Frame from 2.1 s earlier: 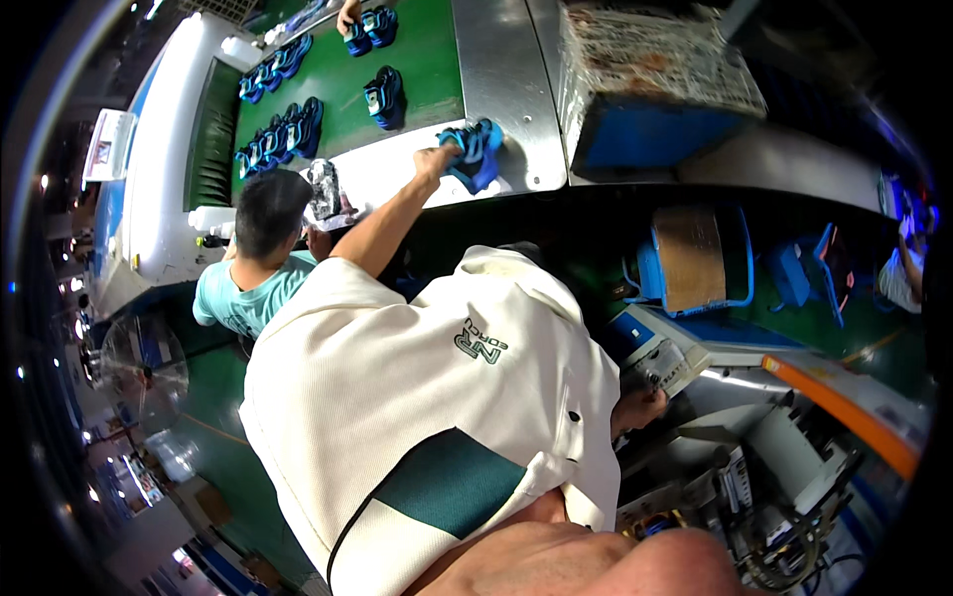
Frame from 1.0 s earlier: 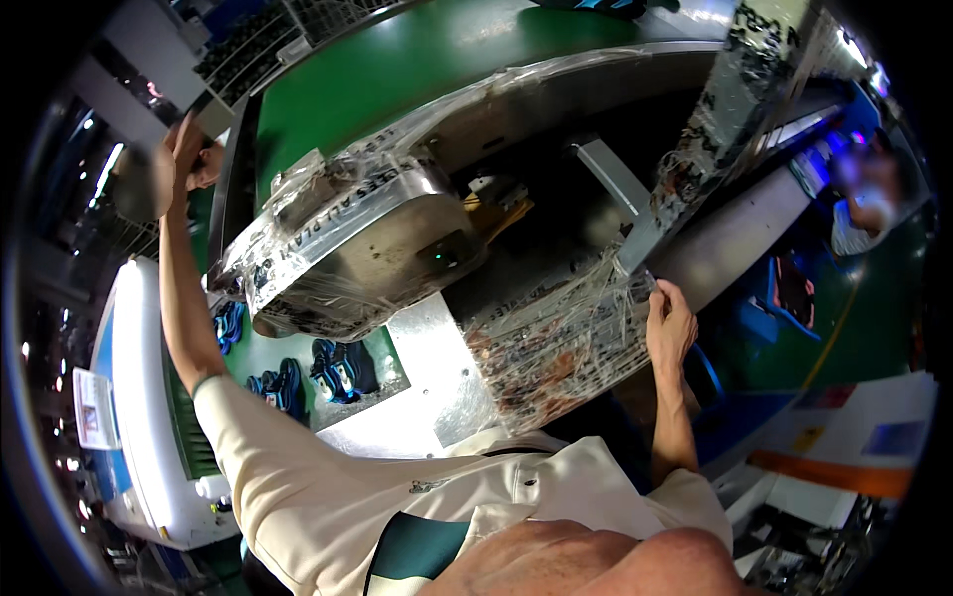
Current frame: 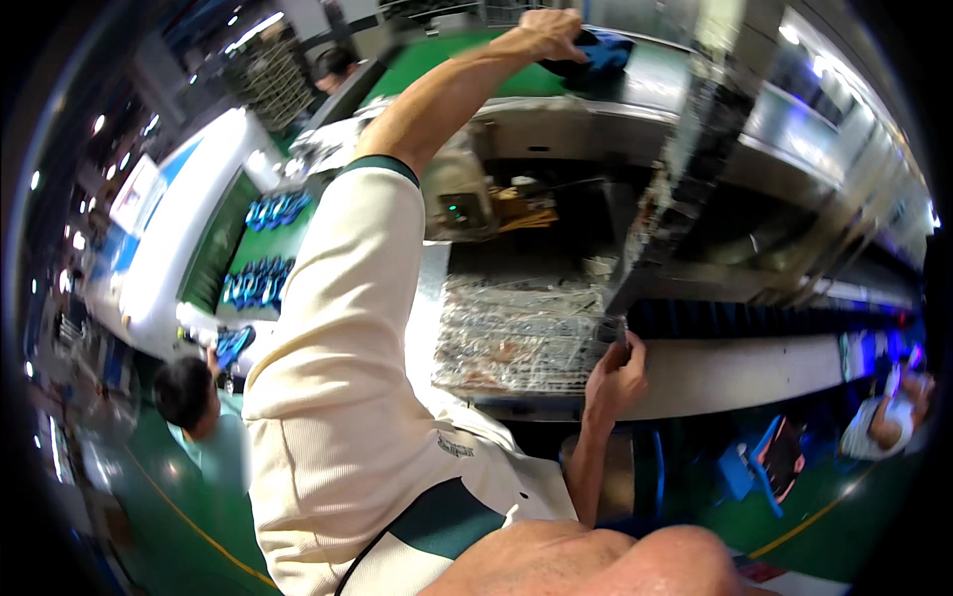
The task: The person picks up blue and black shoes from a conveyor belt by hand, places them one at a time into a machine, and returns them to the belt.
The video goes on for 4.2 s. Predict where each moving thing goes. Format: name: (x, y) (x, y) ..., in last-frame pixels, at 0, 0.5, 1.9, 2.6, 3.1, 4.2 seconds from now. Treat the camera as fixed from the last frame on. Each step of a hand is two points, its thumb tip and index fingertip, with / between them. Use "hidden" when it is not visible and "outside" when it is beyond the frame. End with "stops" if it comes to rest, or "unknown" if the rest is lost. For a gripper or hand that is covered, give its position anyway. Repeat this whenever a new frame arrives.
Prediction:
blue and black shoe: (591, 55) (499, 274) (531, 519) outside outside hidden
blue and black shoe: hidden hidden outside outside outside (392, 443)
left hand: (584, 59)/(565, 30) (429, 236)/(429, 206) (495, 509)/(546, 487) outside outside (380, 425)/(385, 425)
right hand: (622, 344)/(630, 335) (600, 372)/(631, 300) (484, 546)/(557, 566) outside outside outside

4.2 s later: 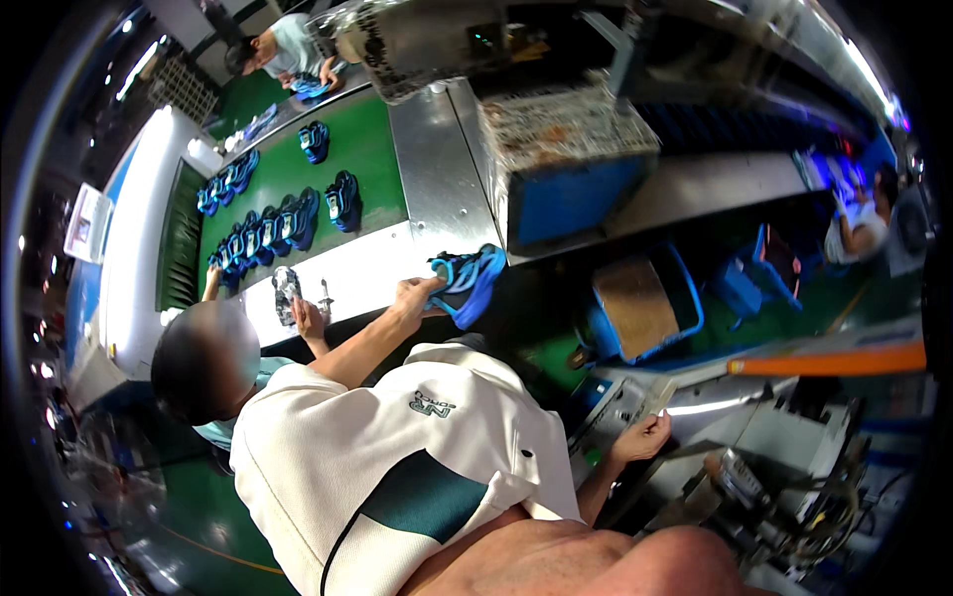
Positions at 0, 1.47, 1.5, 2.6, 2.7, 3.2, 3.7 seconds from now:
blue and black shoe: hidden hidden hidden outside outside (694, 583) (721, 560)
blue and black shoe: (466, 283) (354, 167) (334, 177) stops
blue and black shoe: hidden outside outside (649, 523) (635, 552) outside (671, 592)
left hand: (441, 280)/(443, 284) (367, 173)/(363, 170) (374, 175)/(372, 174) (629, 508)/(663, 499) (618, 543)/(654, 536) (675, 577)/(691, 563) (704, 510)/(700, 504)
right hand: (658, 413)/(665, 407) outside outside (620, 538)/(637, 557) (606, 570)/(621, 586) outside outside

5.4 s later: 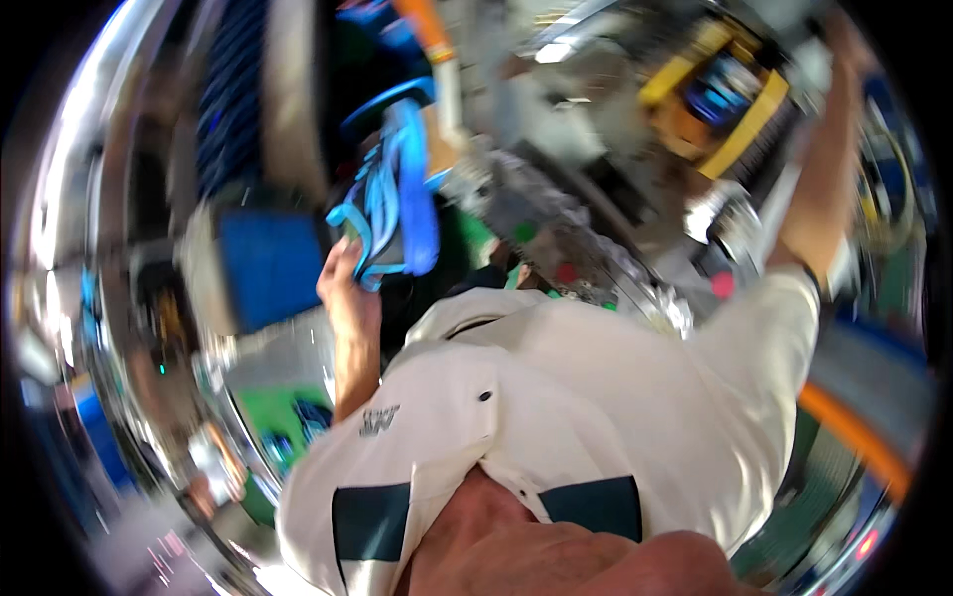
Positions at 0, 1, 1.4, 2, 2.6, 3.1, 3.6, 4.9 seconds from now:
blue and black shoe: (387, 194) (278, 424) (257, 433) (264, 434) stops
blue and black shoe: (721, 92) (721, 92) (721, 92) (721, 92) (721, 92) (721, 92) (703, 93) (364, 332)
blue and black shoe: hidden (95, 352) (95, 341) (105, 404) (215, 327) (645, 222) (750, 301) (691, 99)
left hand: (354, 245)/(356, 234) (285, 428)/(291, 429) (266, 431)/(269, 437) (279, 388)/(281, 385) (198, 334)/(215, 279) (590, 211)/(595, 167) (702, 107)/(685, 89) (357, 358)/(361, 357)

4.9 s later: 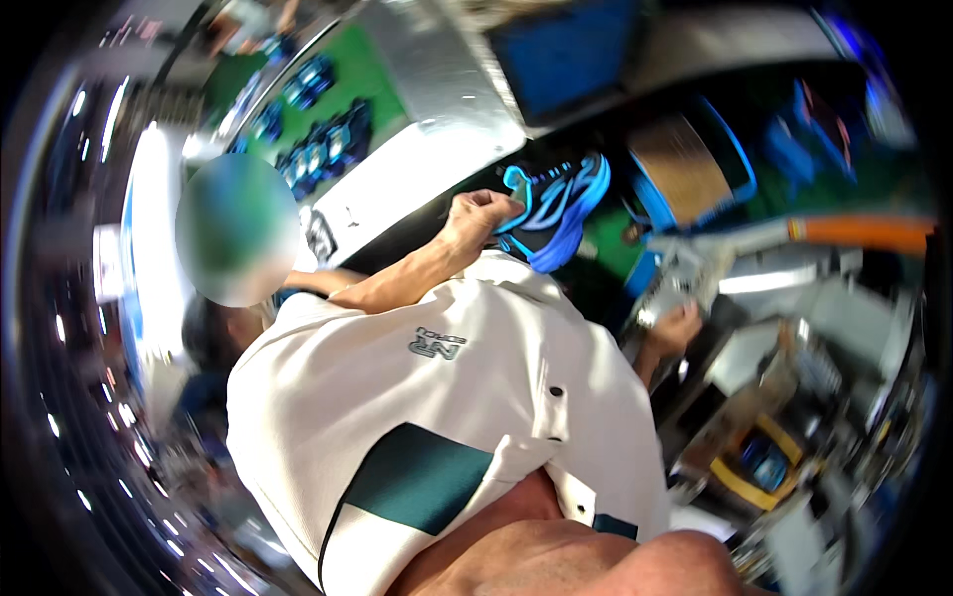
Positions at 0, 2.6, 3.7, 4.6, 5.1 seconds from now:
blue and black shoe: (548, 209) (306, 76) stops
blue and black shoe: (762, 459) (762, 459) (762, 459) (766, 455) (754, 215)
blue and black shoe: hidden hidden (711, 434) (727, 515) (747, 450)
left hand: (515, 206)/(513, 207) (338, 137)/(323, 144) (693, 443)/(730, 422) (777, 432)/(772, 429) (722, 185)/(721, 179)

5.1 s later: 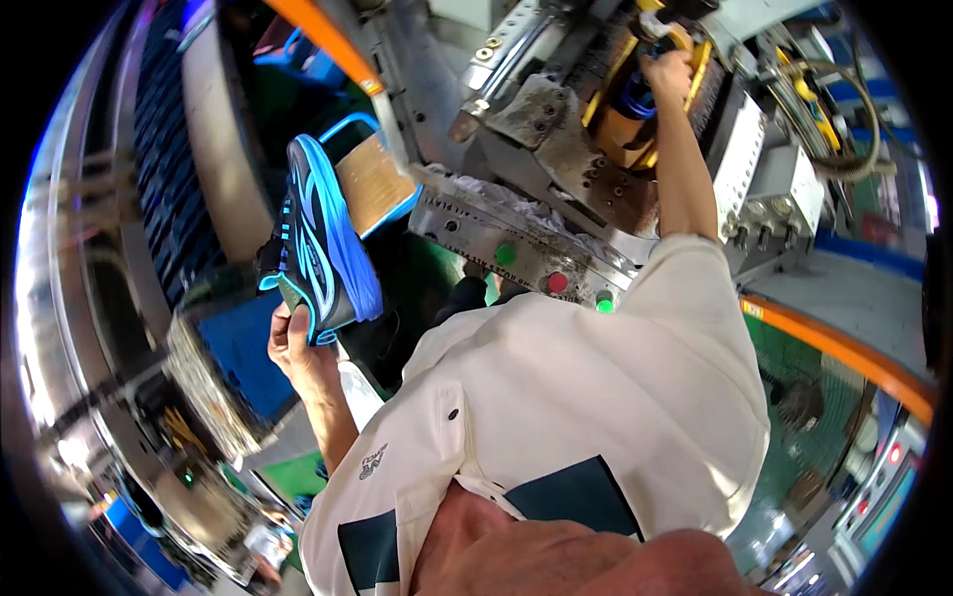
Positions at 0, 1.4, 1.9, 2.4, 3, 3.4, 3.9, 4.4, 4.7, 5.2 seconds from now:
blue and black shoe: (320, 241) (301, 493) stops
blue and black shoe: (642, 86) hidden hidden hidden hidden hidden (690, 60) (524, 108) (331, 204) (361, 392)
blue and black shoe: hidden (165, 528) (167, 530) (190, 492) (352, 305) (683, 222) (768, 264) (673, 74) (655, 73) (658, 85)
left hand: (298, 310)/(298, 297) (306, 495)/(313, 494) (306, 486)/(309, 500) (237, 504)/(233, 478) (319, 355)/(319, 291) (637, 217)/(636, 186) (670, 81)/(653, 67) (440, 155)/(445, 149) (303, 286)/(305, 272) (373, 389)/(375, 387)
right hand: (643, 55)/(680, 60) (146, 520)/(166, 546) (157, 523)/(164, 538) unknown

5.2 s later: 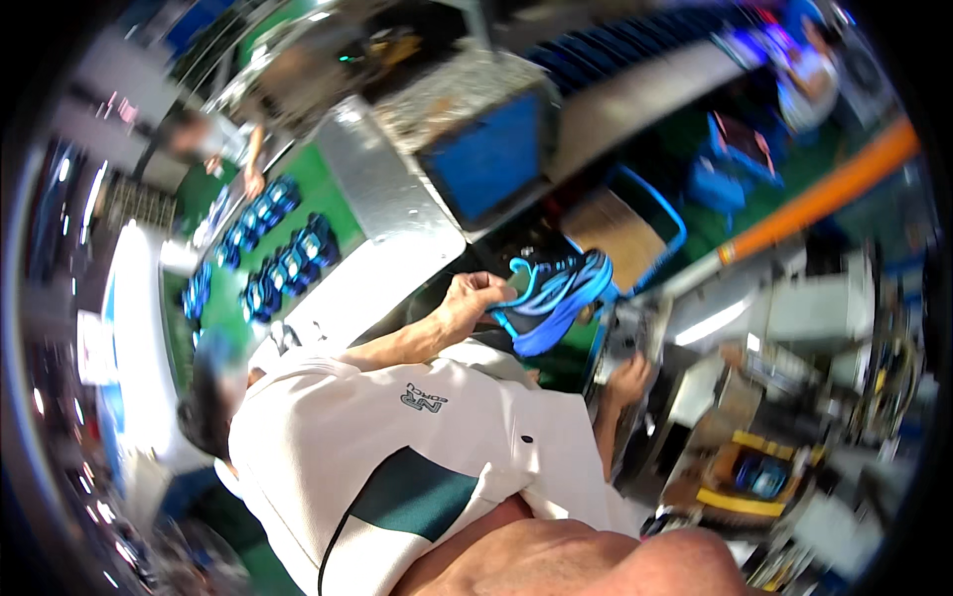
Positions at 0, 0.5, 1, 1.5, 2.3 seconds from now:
blue and black shoe: (552, 298) (353, 230) (299, 177) (296, 164) (289, 119)
left hand: (510, 294)/(507, 293) (351, 247)/(355, 253) (304, 186)/(302, 193) (344, 209)/(340, 208) (425, 146)/(417, 135)
right hand: (638, 358)/(644, 350) (615, 135)/(618, 128) (558, 63)/(577, 65) (569, 83)/(581, 79) (506, 78)/(517, 60)

